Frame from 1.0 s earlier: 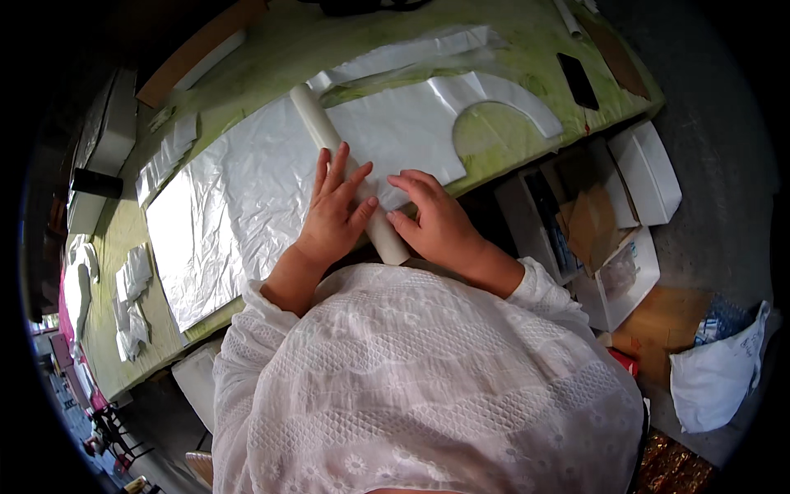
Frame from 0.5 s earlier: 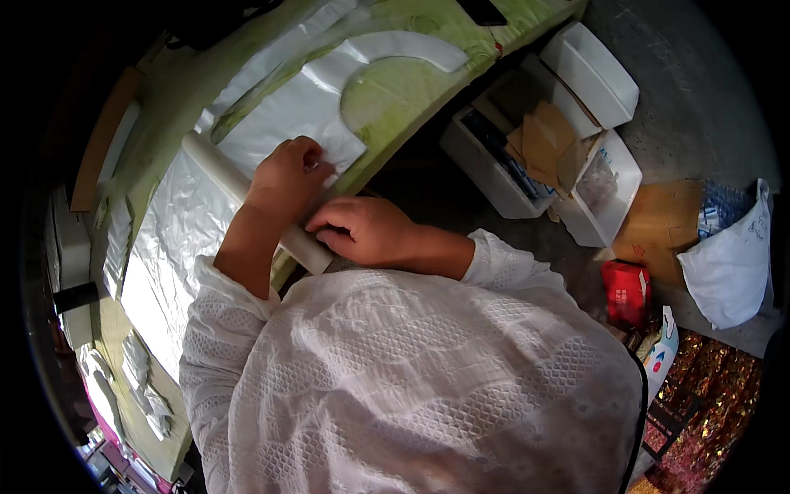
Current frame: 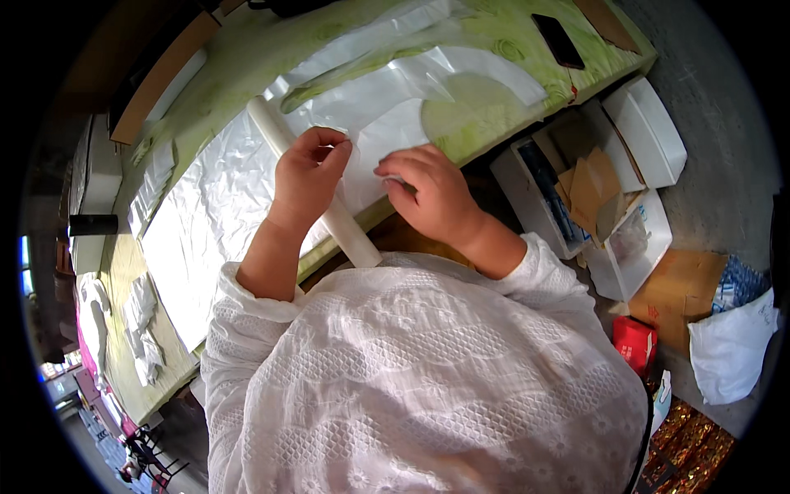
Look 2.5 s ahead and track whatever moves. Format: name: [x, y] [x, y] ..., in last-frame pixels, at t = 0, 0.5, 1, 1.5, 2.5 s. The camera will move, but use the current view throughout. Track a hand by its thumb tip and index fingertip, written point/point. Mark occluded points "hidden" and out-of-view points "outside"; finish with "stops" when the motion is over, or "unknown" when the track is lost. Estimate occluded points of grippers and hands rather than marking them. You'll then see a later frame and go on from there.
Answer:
white roll of plastic bags: [311, 185] [311, 185] [305, 181] [275, 200] [276, 207]
thin white plastic bag with handles: [321, 136] [256, 167] [237, 203] [226, 214] [225, 217]
left hand: [350, 146]/[347, 143] [243, 167]/[241, 155] [280, 211]/[257, 176] [293, 203]/[284, 168] [290, 227]/[254, 199]
right hand: [392, 183]/[384, 167] [309, 199]/[280, 160] [349, 234]/[330, 213] [326, 257]/[301, 244] [304, 132]/[297, 89]

